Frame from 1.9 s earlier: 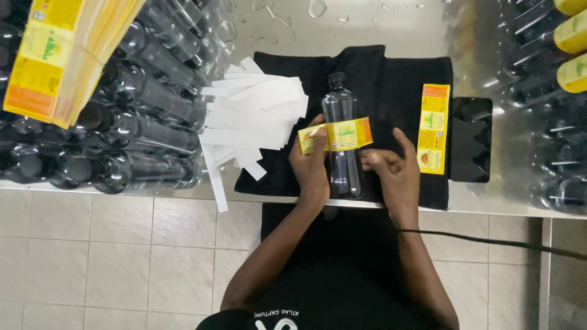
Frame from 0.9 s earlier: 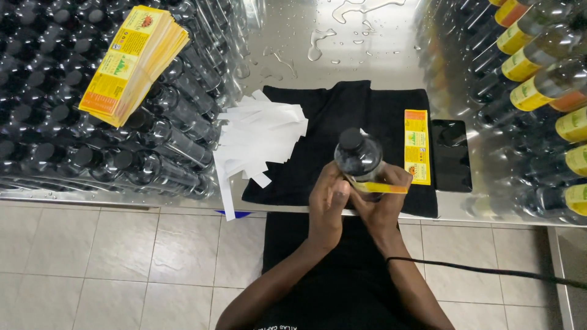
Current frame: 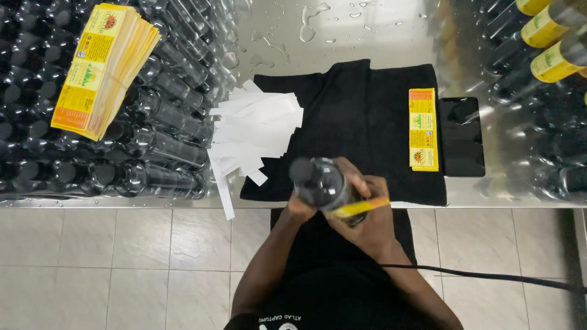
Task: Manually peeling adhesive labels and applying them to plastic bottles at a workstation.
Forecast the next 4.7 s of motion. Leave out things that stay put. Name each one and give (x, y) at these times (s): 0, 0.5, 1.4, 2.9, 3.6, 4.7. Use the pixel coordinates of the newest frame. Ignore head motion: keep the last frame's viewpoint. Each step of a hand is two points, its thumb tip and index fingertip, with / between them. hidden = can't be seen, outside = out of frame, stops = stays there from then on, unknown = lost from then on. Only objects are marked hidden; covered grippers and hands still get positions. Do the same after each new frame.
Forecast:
clear plastic bottle with black cap and yellow label: (330, 190) (334, 170) (349, 153) (340, 167) (446, 198) (574, 101)
left hand: (297, 216)/(346, 182) (332, 177)/(337, 119) (367, 182)/(350, 128) (344, 160)/(341, 141) (435, 263)/(415, 165) (321, 182)/(308, 153)
right hand: (327, 210)/(350, 188) (348, 206)/(325, 199) (344, 193)/(375, 165) (346, 202)/(375, 174) (413, 197)/(454, 174) (510, 126)/(566, 125)

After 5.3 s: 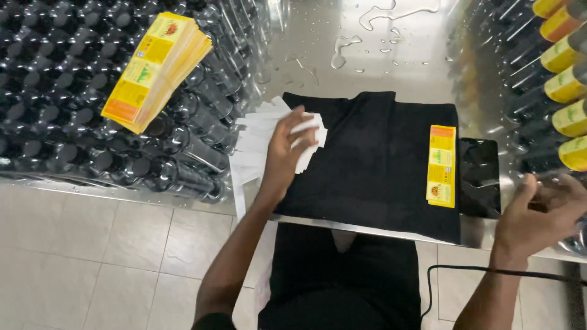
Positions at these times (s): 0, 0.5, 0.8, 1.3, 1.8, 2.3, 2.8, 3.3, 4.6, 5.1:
clear plastic bottle with black cap: hidden hidden hidden hidden (354, 108) (358, 171) (362, 168) stops
yellow adhesive label: (441, 166) (441, 166) (441, 166) (441, 166) (441, 166) (441, 166) (442, 162) (417, 175) (393, 200) (379, 210)
white label backing strip: hidden hidden hidden hidden hidden hidden hidden hidden (427, 209) (363, 267)
left hand: (314, 136)/(302, 109) outside outside outside (362, 109)/(348, 110) (373, 171)/(349, 158) (357, 168)/(327, 140) (385, 182)/(369, 149) (364, 193)/(362, 185) (373, 197)/(360, 171)
right hand: (534, 173)/(559, 177) (397, 203)/(406, 193) (398, 214)/(403, 203) (397, 200)/(401, 190) (407, 190)/(408, 185) (377, 207)/(383, 191) (425, 202)/(426, 186) (459, 206)/(470, 202) (438, 214)/(439, 219) (429, 209)/(425, 197)

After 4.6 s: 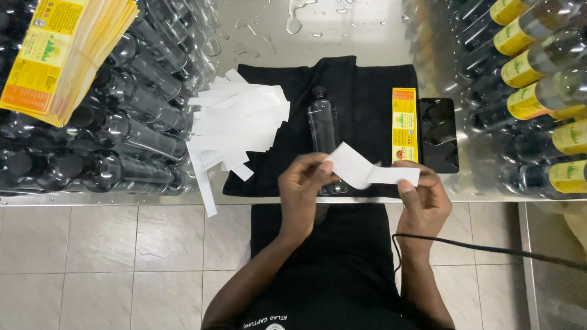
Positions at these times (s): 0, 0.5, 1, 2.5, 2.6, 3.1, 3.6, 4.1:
yellow adhesive label: (360, 169) (347, 182) (356, 170) (378, 129) (339, 139) (326, 153) (342, 160) (347, 163)
white label backing strip: (393, 175) (336, 242) (340, 205) hidden hidden hidden hidden hidden
left hand: (330, 166)/(328, 158) (340, 170)/(323, 144) (312, 183)/(320, 175) (275, 138)/(285, 127) (301, 151)/(319, 136) (305, 147)/(303, 139) (327, 166)/(323, 158) (330, 171)/(322, 152)
right hand: (403, 178)/(405, 182) (395, 175)/(390, 162) (396, 172)/(387, 169) (402, 172)/(393, 161) (360, 185)/(348, 177) (369, 180)/(373, 153) (377, 175)/(359, 155) (355, 155)/(358, 146)

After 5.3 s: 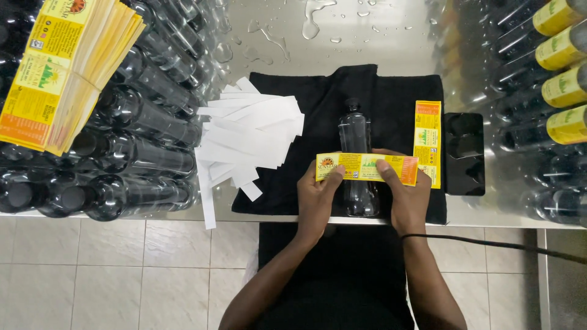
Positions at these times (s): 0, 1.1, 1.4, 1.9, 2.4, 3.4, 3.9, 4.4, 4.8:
yellow adhesive label: (366, 168) (367, 155) (366, 155) (366, 155) (366, 154) stops
left hand: (347, 169)/(343, 161) (346, 160)/(341, 153) (346, 160)/(341, 154) (346, 161)/(340, 153) (347, 158)/(339, 151) (346, 158)/(338, 150) (347, 159)/(337, 150) (354, 149)/(336, 145) (354, 149)/(335, 141)
right hand: (378, 162)/(384, 154) (378, 147)/(397, 150) (378, 146)/(394, 150) (377, 148)/(394, 151) (377, 146)/(395, 149) (376, 146)/(390, 150) (376, 145)/(391, 149) (372, 149)/(388, 153) (364, 156)/(381, 155)

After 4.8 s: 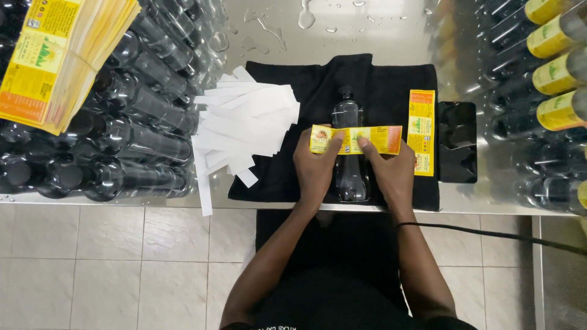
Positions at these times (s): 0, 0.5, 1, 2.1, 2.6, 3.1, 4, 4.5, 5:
clear plastic bottle with black cap: (349, 145) (370, 146) (397, 145) (347, 192) (346, 199) (342, 173) (348, 181) (346, 176) (346, 171)
yellow adhesive label: (356, 140) (366, 155) (387, 168) (347, 202) (346, 222) (358, 178) (356, 184) (349, 188) (350, 182)
left hand: (348, 137)/(329, 130) (352, 150)/(346, 143) (361, 202)/(363, 169) (306, 199)/(343, 168) (321, 223)/(353, 183) (349, 181)/(354, 151) (375, 210)/(361, 162) (354, 184)/(350, 154) (364, 175)/(351, 146)
right hand: (358, 145)/(374, 144) (344, 188)/(363, 157) (350, 178)/(386, 158) (351, 201)/(387, 192) (336, 229)/(373, 196) (355, 214)/(356, 176) (357, 226)/(367, 184) (346, 223)/(371, 188) (343, 216)/(373, 183)

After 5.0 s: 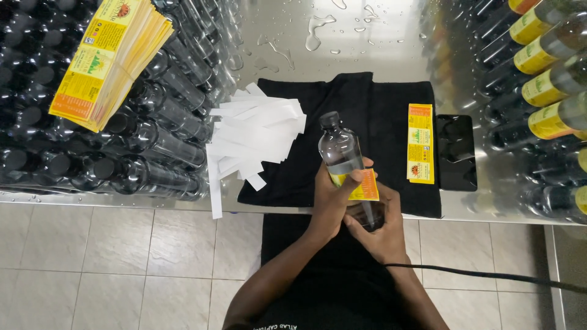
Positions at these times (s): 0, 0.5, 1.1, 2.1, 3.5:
clear plastic bottle with black cap: (349, 172) (355, 170) (357, 171) (362, 176) (572, 152)
yellow adhesive label: (354, 184) (357, 182) (359, 180) (364, 186) (557, 155)
left hand: (366, 173)/(355, 150) (378, 182)/(355, 147) (389, 194)/(359, 152) (405, 200)/(364, 159) (398, 220)/(393, 181)
right hand: (348, 218)/(376, 187) (350, 214)/(386, 183) (354, 212)/(386, 188) (350, 207)/(385, 183) (517, 173)/(544, 180)

